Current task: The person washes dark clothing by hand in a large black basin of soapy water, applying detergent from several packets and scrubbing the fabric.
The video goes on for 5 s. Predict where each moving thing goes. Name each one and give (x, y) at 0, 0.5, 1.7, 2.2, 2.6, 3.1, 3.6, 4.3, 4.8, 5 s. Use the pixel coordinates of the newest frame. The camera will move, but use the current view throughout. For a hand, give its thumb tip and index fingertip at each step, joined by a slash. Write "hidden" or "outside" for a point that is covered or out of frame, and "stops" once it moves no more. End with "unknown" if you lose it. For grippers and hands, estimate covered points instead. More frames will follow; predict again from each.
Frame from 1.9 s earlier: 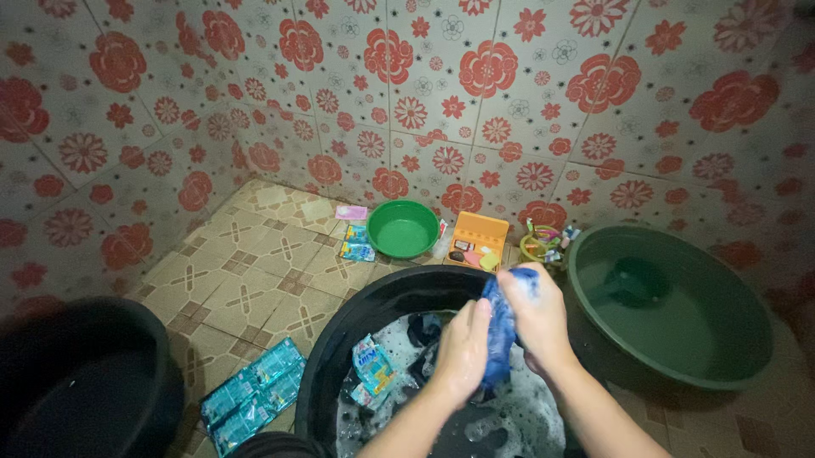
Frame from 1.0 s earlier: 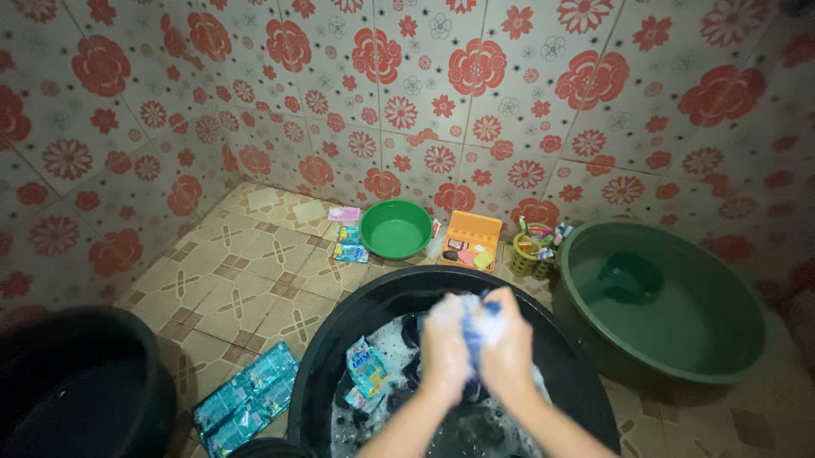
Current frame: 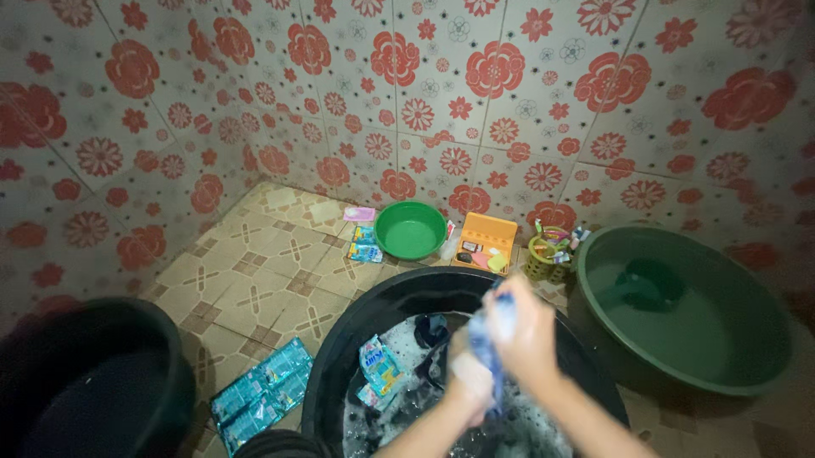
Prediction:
blue garment: (486, 343) (510, 354) (477, 377) (497, 358) (500, 346) (505, 328) (502, 394) (517, 388) (538, 426) (646, 411)
left hand: (481, 322)/(497, 321) (483, 324)/(506, 340) (489, 383)/(486, 379) (501, 351)/(497, 340) (482, 411)/(473, 409) (471, 261)/(479, 267) (489, 357)/(528, 390) (541, 413)/(540, 422) (549, 454)/(522, 430) (622, 427)/(613, 374)
right hand: (488, 301)/(498, 301) (504, 295)/(512, 298) (479, 418)/(471, 392) (511, 362)/(507, 349) (485, 440)/(480, 420) (512, 359)/(505, 350) (494, 328)/(489, 336) (491, 357)/(481, 351) (516, 368)/(522, 370) (622, 378)/(619, 357)

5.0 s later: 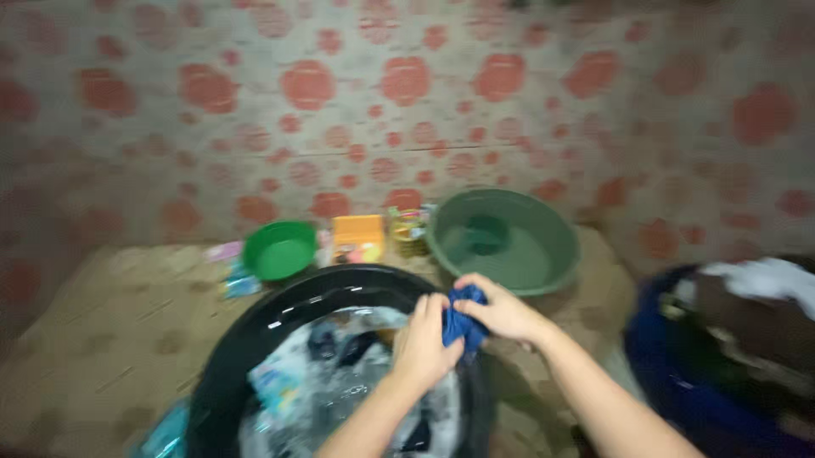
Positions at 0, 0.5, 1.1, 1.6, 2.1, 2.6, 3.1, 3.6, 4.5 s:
blue garment: (463, 319) (813, 277) outside hidden hidden hidden hidden hidden hidden
orange-brown garment: (386, 337) (386, 337) (386, 337) (386, 337) (386, 337) (349, 298) (342, 243) (397, 291) (385, 411)
dark navy garment with light blue trim: (358, 346) (358, 346) (358, 346) (358, 346) (358, 346) (358, 346) (358, 346) (358, 346) (400, 365)
light blue detergent packet: (279, 388) (279, 388) (279, 388) (279, 388) (279, 388) (296, 376) stops
left hand: (460, 340)/(446, 303) (741, 364)/(776, 314) (572, 312)/(571, 280) (307, 358)/(306, 352) (289, 387)/(273, 394) (295, 383)/(292, 385) (300, 374)/(290, 370) (374, 352)/(381, 342) (367, 418)/(389, 397)
right hand: (458, 304)/(455, 289) (805, 310)/outside (652, 255)/(659, 216) (365, 377)/(357, 360) (389, 341)/(408, 322) (357, 262)/(350, 271) (360, 165)/(355, 175) (375, 192)/(368, 210) (408, 376)/(405, 372)

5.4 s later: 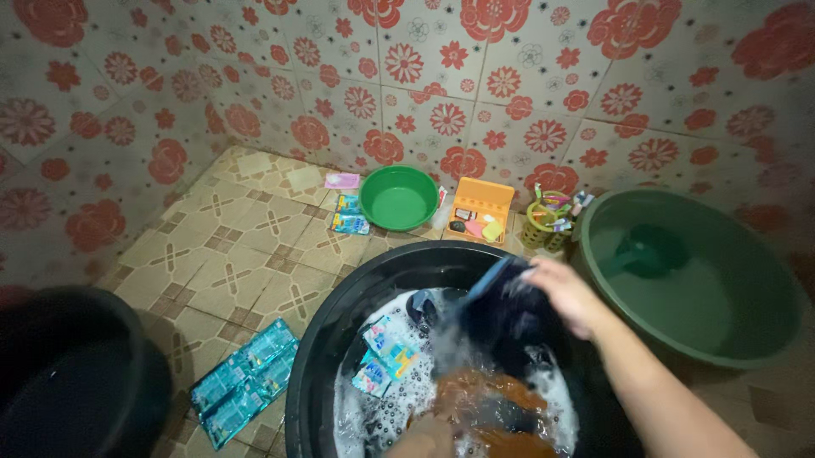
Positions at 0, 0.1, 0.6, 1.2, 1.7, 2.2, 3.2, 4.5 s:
orange-brown garment: (490, 405) (488, 407) (468, 409) (469, 379) (501, 379) (498, 397) (499, 398) (494, 404)
dark navy garment with light blue trim: (503, 312) (521, 290) (518, 368) stops
light blue detergent packet: (391, 346) (391, 346) (386, 354) (397, 322) (465, 349) (485, 331) (502, 341) (523, 358)
left hand: (450, 446)/(457, 425) (447, 427)/(446, 421) (378, 355)/(374, 342) (391, 311)/(396, 299) (455, 326)/(466, 307) (490, 343)/(489, 332) (480, 301)/(478, 319) (485, 290)/(480, 303)
right hand: (527, 278)/(522, 271) (545, 252)/(539, 248) (495, 428)/(493, 420) (499, 313)/(497, 314) (494, 315)/(476, 326) (517, 288)/(511, 292) (498, 311)/(479, 295) (495, 303)/(490, 298)

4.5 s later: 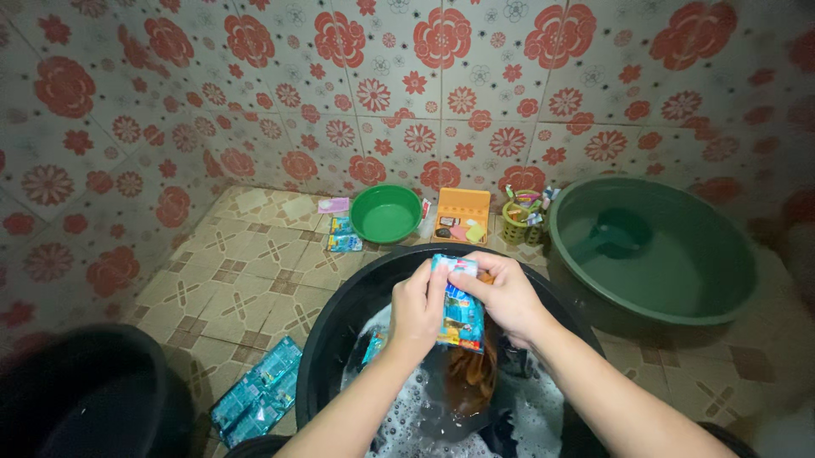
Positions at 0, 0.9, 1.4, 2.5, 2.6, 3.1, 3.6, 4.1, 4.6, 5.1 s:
orange-brown garment: (471, 369) (463, 373) (464, 342) (452, 363) (441, 389) (476, 354) (446, 342) (468, 357) (462, 365) (440, 326)
light blue detergent packet: (458, 303) (451, 309) (350, 382) stops
left hand: (441, 266)/(441, 278) (435, 270)/(428, 288) (478, 349)/(460, 300) (435, 278)/(455, 287) (423, 276)/(439, 285) (462, 291)/(481, 306) (418, 270)/(439, 281) (451, 276)/(473, 294) (463, 279)/(473, 294) (411, 262)/(427, 276)
right hand: (453, 277)/(450, 274) (456, 273)/(463, 278) (478, 242)/(461, 252) (440, 283)/(453, 283) (432, 294)/(448, 296) (456, 259)/(470, 287) (435, 302)/(454, 320) (447, 272)/(460, 287) (465, 260)/(469, 274) (437, 294)/(439, 307)

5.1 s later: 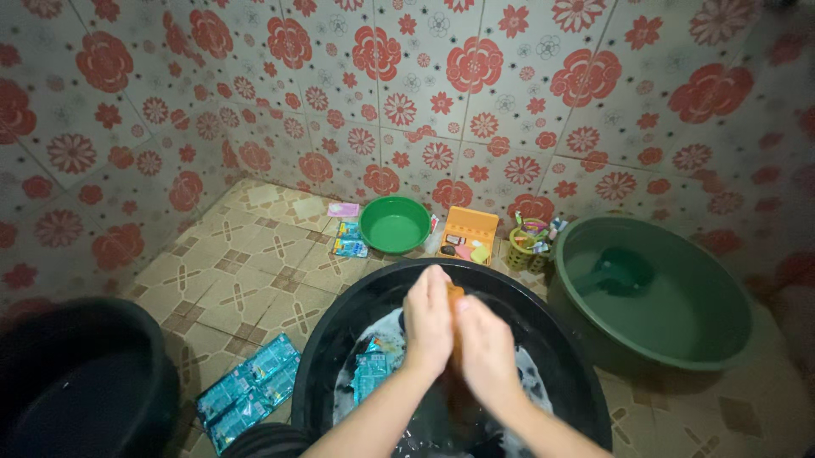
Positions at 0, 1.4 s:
orange-brown garment: (456, 337) (481, 339)
left hand: (435, 272)/(446, 287) (475, 296)/(490, 320)
right hand: (459, 305)/(458, 318) (483, 270)/(487, 276)

